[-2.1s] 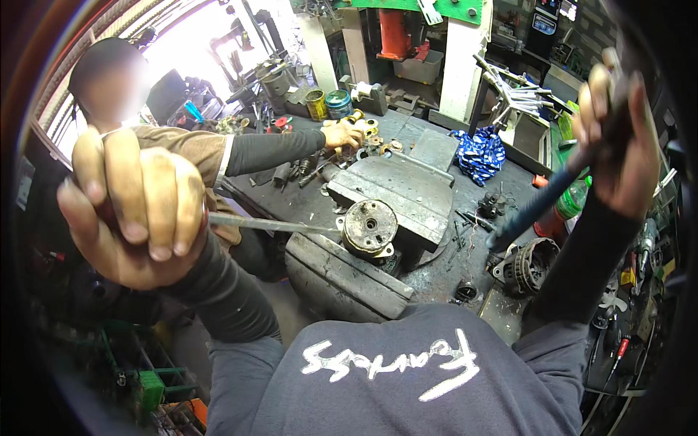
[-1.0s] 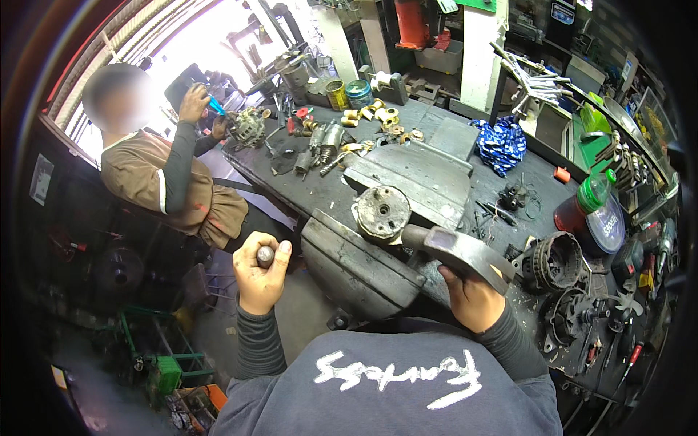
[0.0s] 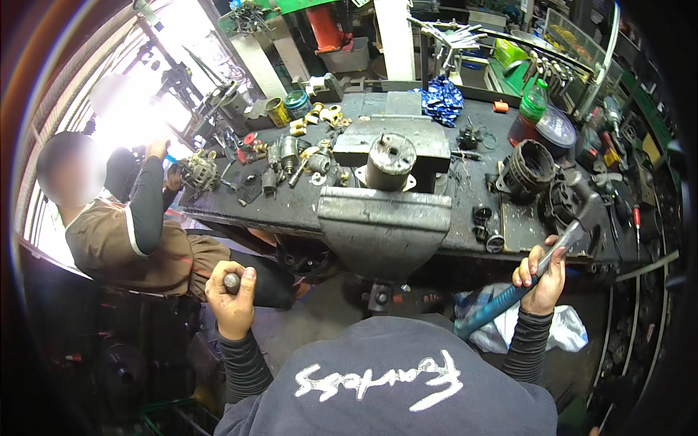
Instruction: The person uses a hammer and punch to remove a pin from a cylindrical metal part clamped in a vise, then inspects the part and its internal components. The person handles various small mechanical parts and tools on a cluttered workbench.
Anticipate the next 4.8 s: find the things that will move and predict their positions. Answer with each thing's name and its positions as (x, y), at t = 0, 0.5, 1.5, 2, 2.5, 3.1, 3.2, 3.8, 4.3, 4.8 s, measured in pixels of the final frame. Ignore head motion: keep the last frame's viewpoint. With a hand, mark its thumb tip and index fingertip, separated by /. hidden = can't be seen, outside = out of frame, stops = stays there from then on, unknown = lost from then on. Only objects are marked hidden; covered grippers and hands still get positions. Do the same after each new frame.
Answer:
claw hammer with blue grip: (540, 267) (498, 262) (463, 252) (485, 244) (478, 245) (575, 235) (594, 227) (559, 163) (568, 139) (621, 81)
red-handled screwdriver: (231, 282) (205, 301) (205, 299) (207, 296) (208, 296) (223, 271) (192, 254) (368, 53) (465, 74) (478, 62)
left hand: (250, 271)/(242, 278) (220, 290)/(215, 297) (218, 289)/(215, 295) (221, 286)/(218, 290) (222, 286)/(219, 290) (250, 254)/(240, 262) (223, 226)/(222, 234) (427, 42)/(406, 50) (491, 90)/(463, 84) (494, 88)/(478, 77)
right hand: (567, 248)/(548, 240) (512, 221)/(492, 212) (464, 207)/(445, 207) (495, 199)/(482, 201) (507, 196)/(499, 214) (598, 198)/(576, 167) (622, 195)/(600, 159) (571, 158)/(546, 148) (590, 129)/(562, 111) unknown

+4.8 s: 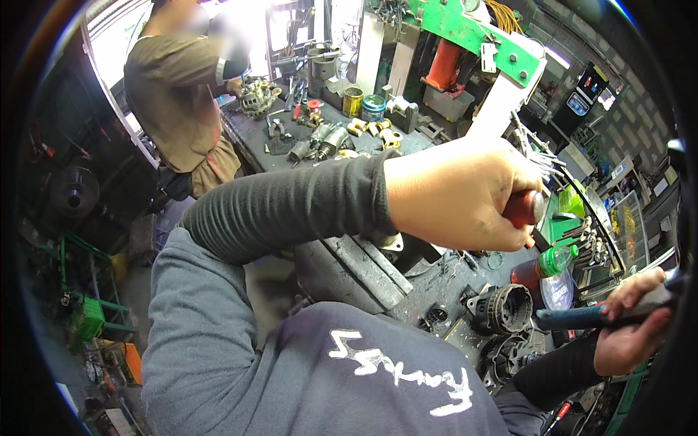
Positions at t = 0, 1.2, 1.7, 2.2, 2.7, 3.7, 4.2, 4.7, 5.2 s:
claw hammer with blue grip: (633, 311) (641, 303) (600, 257) (596, 328) (562, 293) (641, 233) (602, 201) (625, 233) (558, 323)
red-handled screwdriver: (523, 207) (501, 197) (492, 193) (477, 86) (461, 118) (496, 122) (490, 117) (493, 126) (348, 157)
left hand: (517, 238)/(512, 218) (497, 230)/(497, 209) (495, 224)/(484, 207) (498, 150)/(476, 130) (492, 158)/(458, 147) (492, 157)/(485, 152) (495, 159)/(488, 158) (486, 148)/(474, 148) (330, 32)/(319, 46)
right hand: (663, 310)/(650, 263) (654, 310)/(638, 282) (606, 290)/(611, 247) (638, 351)/(639, 300) (607, 309)/(601, 275) (680, 197)/(665, 191) (666, 213)/(658, 196) (672, 217)/(657, 207) (609, 325)/(591, 308)

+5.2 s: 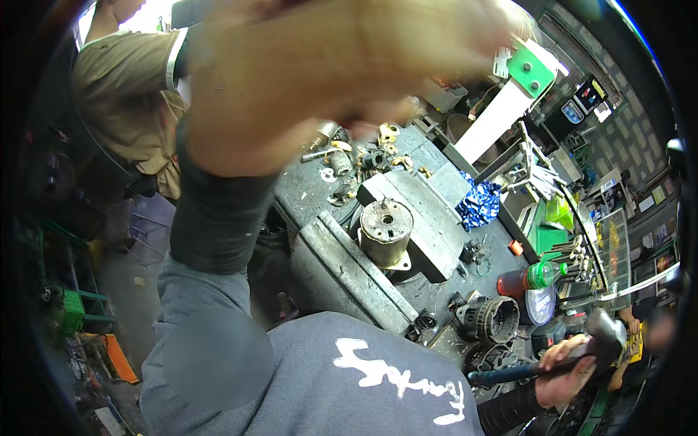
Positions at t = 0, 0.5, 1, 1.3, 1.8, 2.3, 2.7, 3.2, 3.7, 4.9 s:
claw hammer with blue grip: (556, 363) (460, 337) (426, 316) (415, 285) (432, 296) stops
red-handled screwdriver: (356, 174) (293, 174) (316, 170) (323, 183) (310, 182) stops
cylindrical metal housing with flange: (386, 232) (386, 232) (386, 232) (386, 232) (386, 232) (397, 248) (396, 253) (390, 250) (393, 248) (386, 254)
steel vise handle bar: hidden hidden hidden hidden (301, 322) (278, 299) (277, 294) (287, 300) (280, 286) (252, 325)
left hand: (457, 50)/(410, 57) (299, 187)/(299, 178) (314, 200)/(320, 198) (322, 209)/(331, 206) (324, 197)/(332, 171) (393, 230)/(399, 181) (399, 230)/(404, 193) (402, 239)/(408, 198) (403, 238)/(409, 195) (380, 207)/(383, 186)
right hand: (593, 359)/(580, 339) (457, 344)/(462, 327) (437, 291)/(446, 280) (447, 281)/(452, 273) (360, 363)/(358, 359) (305, 302)/(294, 296) (286, 287)/(280, 277) (292, 291)/(295, 284) (278, 273)/(269, 266) (309, 351)/(317, 345)

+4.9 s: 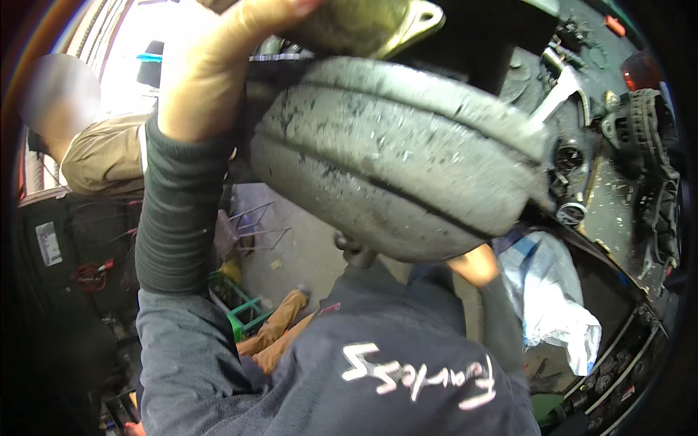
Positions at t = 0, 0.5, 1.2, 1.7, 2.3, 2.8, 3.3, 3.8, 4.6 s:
cylindrical metal housing with flange: (360, 24) outside outside outside (160, 11) (306, 19) (308, 42) (321, 42) (337, 36)
steel vise handle bar: (358, 253) (464, 313) (133, 204) (395, 189) (473, 240) (461, 252) (439, 266) stops
left hand: outside outside (407, 6)/outside (423, 8)/outside unknown
right hand: (437, 254)/(446, 242) (541, 388)/(535, 350) (154, 230)/(91, 196) (352, 187)/(365, 167) (522, 279)/(514, 249) (542, 278)/(557, 275) (576, 228)/(590, 216) (547, 253)/(562, 245) (472, 369)/(488, 373)

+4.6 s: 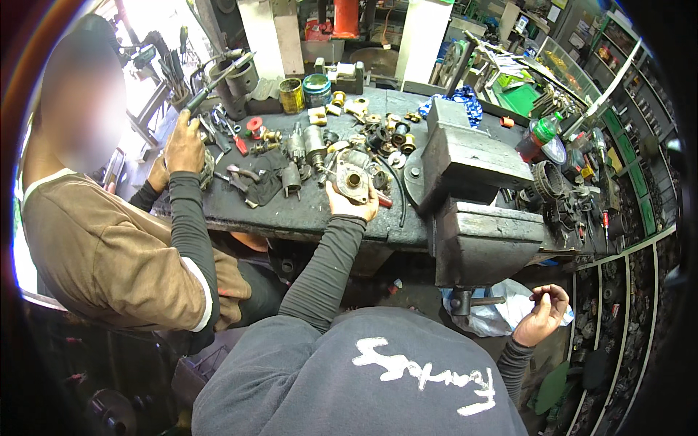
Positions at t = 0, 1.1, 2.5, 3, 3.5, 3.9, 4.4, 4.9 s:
cylindrical metal housing with flange: (353, 180) (316, 193) (475, 173) (489, 185) stops
steel vise handle bar: (482, 301) (482, 301) (446, 301) (448, 302) (457, 303) (453, 310) (467, 316) (458, 308)
left hand: (323, 178)/(351, 170) (320, 177)/(303, 182) (489, 197)/(482, 167) (495, 188)/(490, 157) (331, 259)/(325, 260) (325, 348)/(322, 352) (339, 240)/(339, 237) (360, 278)/(360, 272)
right hand: (545, 295)/(551, 287) (524, 296)/(531, 287) (476, 296)/(479, 292) (476, 303)/(477, 293) (480, 256)/(480, 249) (483, 242)/(479, 239) (492, 288)/(503, 285) (477, 303)/(477, 301)

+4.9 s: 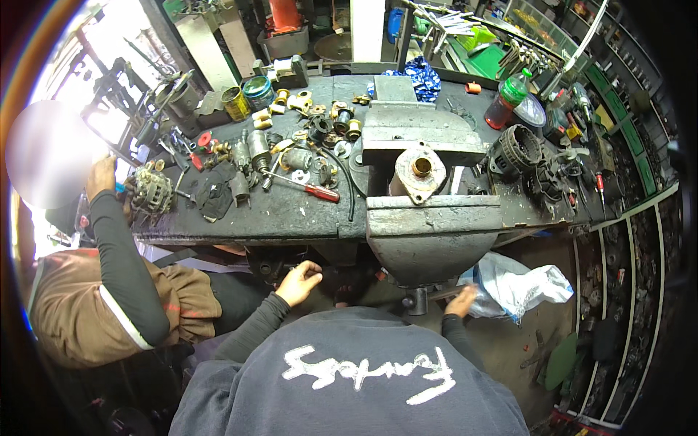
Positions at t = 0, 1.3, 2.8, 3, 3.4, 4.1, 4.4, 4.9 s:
claw hammer with blue grip: (456, 183) hidden hidden hidden (454, 197) (484, 196) (547, 199) (547, 60)
steel vise handle bar: (438, 294) (409, 273) hidden hidden hidden hidden hidden hidden
short splined metal shaft: hidden hidden (263, 194) (265, 189) (278, 202) (426, 139) (423, 160) (428, 155)
left hand: (320, 277)/(320, 271) (311, 343)/(309, 337) (276, 194)/(265, 192) (268, 199)/(255, 197) (272, 197)/(265, 190) (428, 155)/(431, 127) (421, 175)/(425, 147) (422, 172)/(429, 145)
right hand: (459, 288)/(460, 286) (434, 301)/(435, 288) (460, 283)/(466, 275) (469, 244)/(480, 235) (446, 194)/(462, 183) (470, 198)/(476, 186) (552, 204)/(539, 191) (542, 119)/(545, 83)

